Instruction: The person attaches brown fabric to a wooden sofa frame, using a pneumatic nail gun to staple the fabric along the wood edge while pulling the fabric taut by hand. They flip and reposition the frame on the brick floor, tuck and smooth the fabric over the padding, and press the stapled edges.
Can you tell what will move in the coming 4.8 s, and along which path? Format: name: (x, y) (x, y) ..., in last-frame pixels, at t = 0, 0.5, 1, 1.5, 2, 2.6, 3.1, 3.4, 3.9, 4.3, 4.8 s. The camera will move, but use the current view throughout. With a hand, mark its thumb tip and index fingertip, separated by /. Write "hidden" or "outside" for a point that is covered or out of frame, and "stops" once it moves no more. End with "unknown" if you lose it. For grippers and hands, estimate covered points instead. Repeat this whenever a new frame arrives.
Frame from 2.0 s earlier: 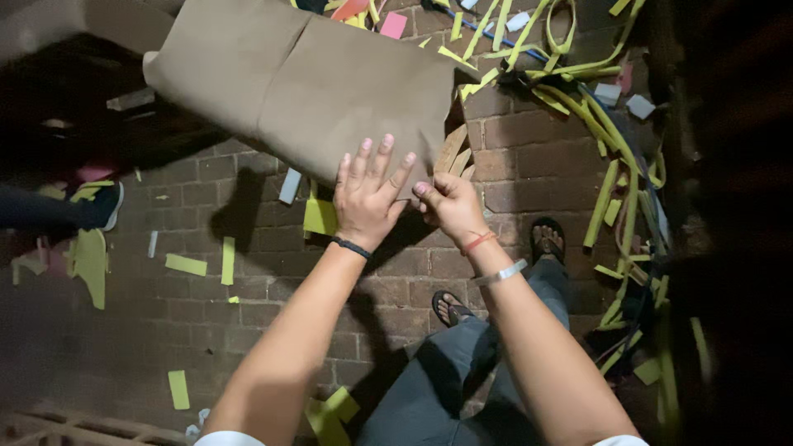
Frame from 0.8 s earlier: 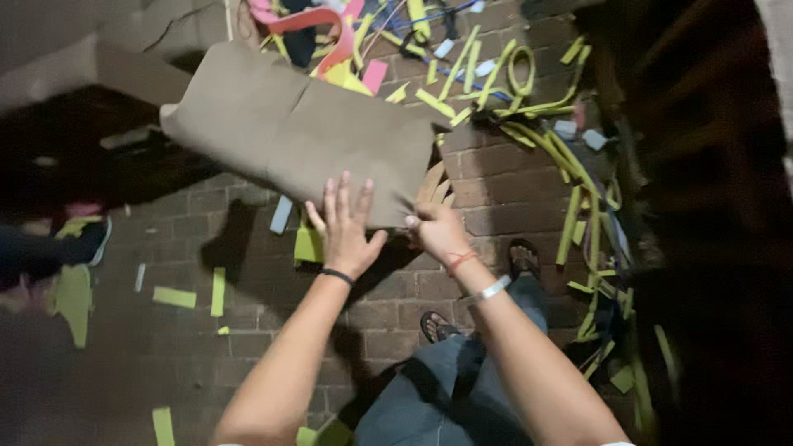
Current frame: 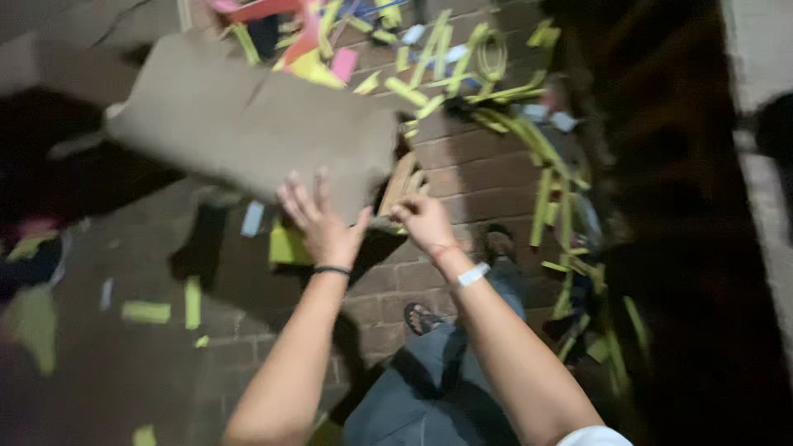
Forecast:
wooden sofa frame piece with brown fabric: (273, 124) (269, 144) (269, 134) (280, 138) (263, 128) (268, 128) (270, 130) (270, 131) (267, 135) (263, 138) (268, 130)
blue pneumatic nail gun: hidden outside (428, 222) (403, 228) (439, 178) (417, 143) (427, 166) (425, 163) (415, 195) (400, 217) (448, 173)
left hand: (366, 212)/(320, 168) (371, 214)/(316, 168) (361, 212)/(311, 170) (357, 216)/(309, 173) (331, 145)/(301, 110) (380, 163)/(369, 107) (375, 165)/(367, 105) (373, 168)/(364, 106) (366, 173)/(355, 111) (351, 157)/(350, 116) (379, 131)/(368, 118)
right hand: (404, 203)/(404, 198) (760, 155)/outside (418, 241)/(425, 215) (396, 248)/(399, 225) (423, 179)/(422, 183) (385, 157)/(394, 155) (412, 191)/(422, 171) (410, 188)/(415, 169) (405, 223)/(410, 197) (396, 241)/(399, 225) (437, 207)/(446, 190)

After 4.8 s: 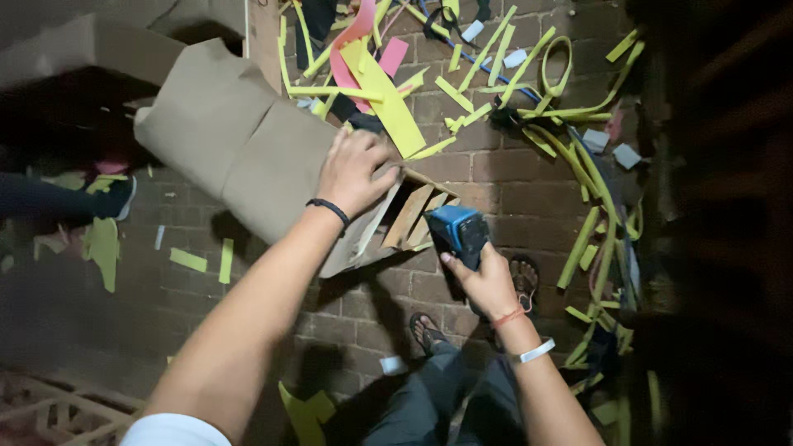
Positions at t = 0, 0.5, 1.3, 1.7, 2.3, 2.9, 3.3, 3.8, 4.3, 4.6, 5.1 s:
wooden sofa frame piece with brown fabric: (279, 161) (262, 158) (240, 147) (246, 148) (228, 180) (225, 217) (241, 197) (245, 186) (215, 233) (195, 250) (218, 269)
blue pneumatic nail gun: (457, 238) (462, 164) (423, 137) (464, 147) (445, 159) outside outside outside hidden hidden hidden
left hand: (395, 173)/(387, 156) (382, 170)/(360, 138) (376, 185)/(347, 138) (392, 169)/(372, 147) (365, 201)/(372, 197) (378, 228)/(357, 187) (391, 214)/(371, 172) (358, 237)/(342, 186) (285, 325)/(285, 277) (257, 344)/(245, 307) (297, 373)/(271, 335)
right hand: (446, 259)/(461, 240) (449, 181)/(455, 188) (434, 167)/(440, 171) (474, 168)/(473, 177) (472, 171)/(481, 178) outside outside (440, 218)/(433, 184) (243, 202)/(237, 161) (176, 181)/(164, 120) (203, 184)/(200, 108)

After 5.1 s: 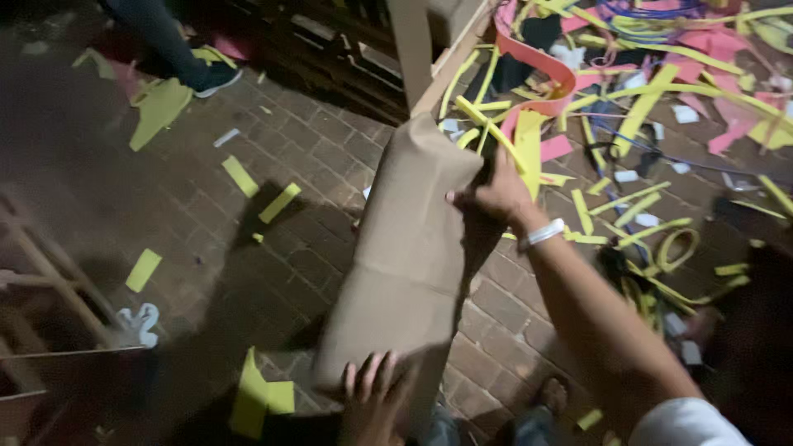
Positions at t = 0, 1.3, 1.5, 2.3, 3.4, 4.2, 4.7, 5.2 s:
wooden sofa frame piece with brown fabric: (403, 273) (460, 401) (464, 409) (485, 445) outside outside outside outside
left hand: (409, 414)/(408, 363) (392, 328)/(410, 325) (418, 341)/(433, 340) (485, 378)/(476, 357) outside/(526, 420) outside outside outside
right hand: (450, 197)/(491, 138) outside/(460, 427) (474, 424)/(476, 389) outside outside outside outside outside

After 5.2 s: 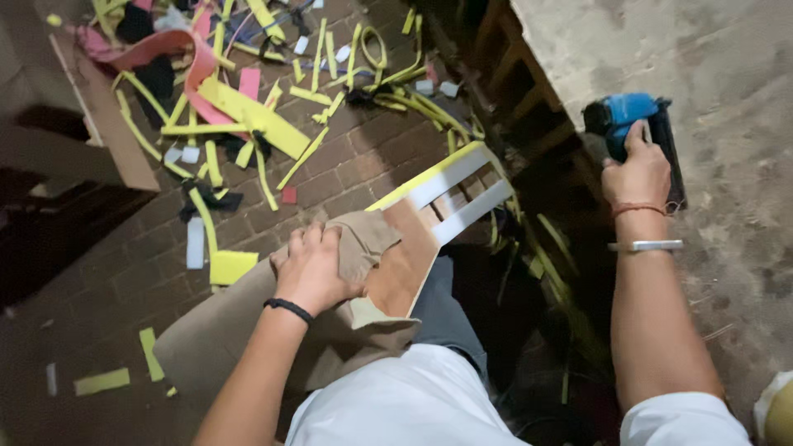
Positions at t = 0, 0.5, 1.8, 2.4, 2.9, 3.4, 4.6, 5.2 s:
wooden sofa frame piece with brown fabric: (341, 279) (341, 283) (291, 268) (293, 281) (299, 280) (298, 281) (283, 284) (285, 284)
blue pneumatic nail gun: (632, 130) (611, 155) hidden hidden hidden hidden (287, 248) (353, 212)
left hand: (361, 296)/(335, 227) (309, 230)/(327, 226) (255, 259)/(229, 233) (255, 264)/(213, 243) (271, 264)/(224, 245) (280, 274)/(268, 264) (275, 287)/(256, 254) (289, 282)/(257, 255)
right hand: (604, 163)/(635, 124) (407, 273)/(396, 258) (287, 268)/(296, 239) (294, 274)/(290, 253) (294, 260)/(299, 266) (299, 257)/(306, 260) (302, 271)/(293, 249) (376, 231)/(369, 217)

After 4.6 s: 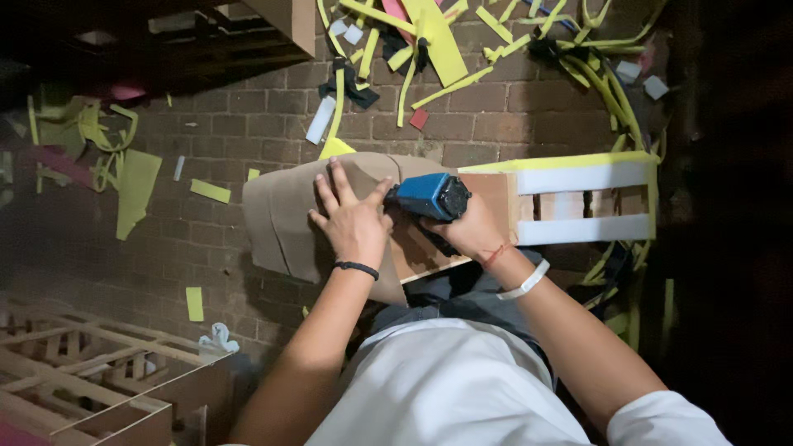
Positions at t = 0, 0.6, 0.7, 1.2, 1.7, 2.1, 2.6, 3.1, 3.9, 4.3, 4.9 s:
wooden sofa frame piece with brown fabric: (396, 223) (399, 225) (400, 228) (407, 227) (378, 221) (385, 226) (362, 223) (355, 221) (363, 221) (356, 214) (354, 223)
blue pneumatic nail gun: (430, 204) (518, 210) (637, 207) outside hidden hidden hidden hidden outside (753, 182) (436, 245)
left hand: (388, 221)/(388, 182) (402, 225)/(389, 184) (406, 228)/(391, 190) (430, 220)/(425, 195) (418, 197)/(425, 177) (348, 181)/(335, 150) (354, 224)/(323, 186) (373, 251)/(329, 212) (395, 254)/(364, 197) (403, 251)/(377, 193) (390, 262)/(364, 204)
right hand: (422, 224)/(424, 197) (514, 227)/(515, 207) (610, 227)/(618, 214) (785, 219)/outside (434, 210)/(425, 211) (434, 223)/(431, 240) (377, 236)/(373, 244) (383, 233)/(392, 230) (768, 249)/outside (668, 217)/(696, 206) (428, 273)/(429, 245)

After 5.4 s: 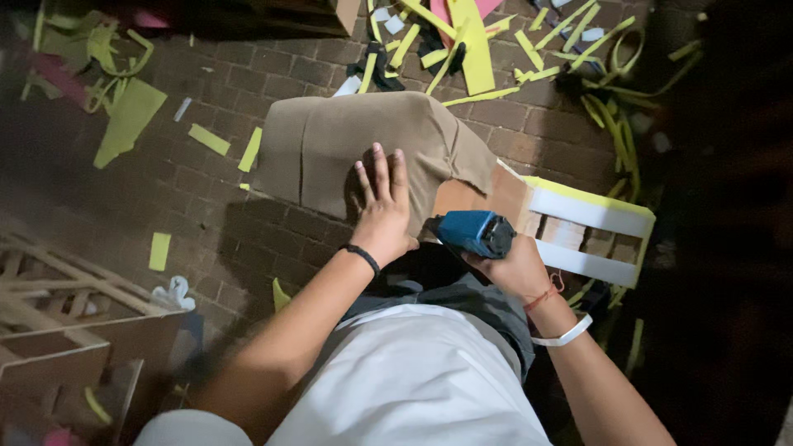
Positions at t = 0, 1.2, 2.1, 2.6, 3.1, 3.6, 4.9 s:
wooden sofa frame piece with brown fabric: (403, 167) (385, 145) (401, 155) (415, 167) (467, 128) (505, 88) (539, 125)
blue pneumatic nail gun: (471, 237) (485, 168) (503, 175) (494, 186) (583, 171) (655, 107) (620, 209)
left hand: (418, 244)/(398, 153) (413, 223)/(394, 127) (438, 157)/(442, 130) (443, 215)/(453, 199) (555, 163)/(563, 147) (623, 98)/(637, 91) (608, 150)/(646, 98)
right hand: (465, 256)/(473, 235) (471, 191)/(476, 186) (490, 197)/(492, 185) (488, 217)/(500, 207) (553, 187)/(571, 176) (630, 117)/(652, 110) (608, 199)/(607, 197)

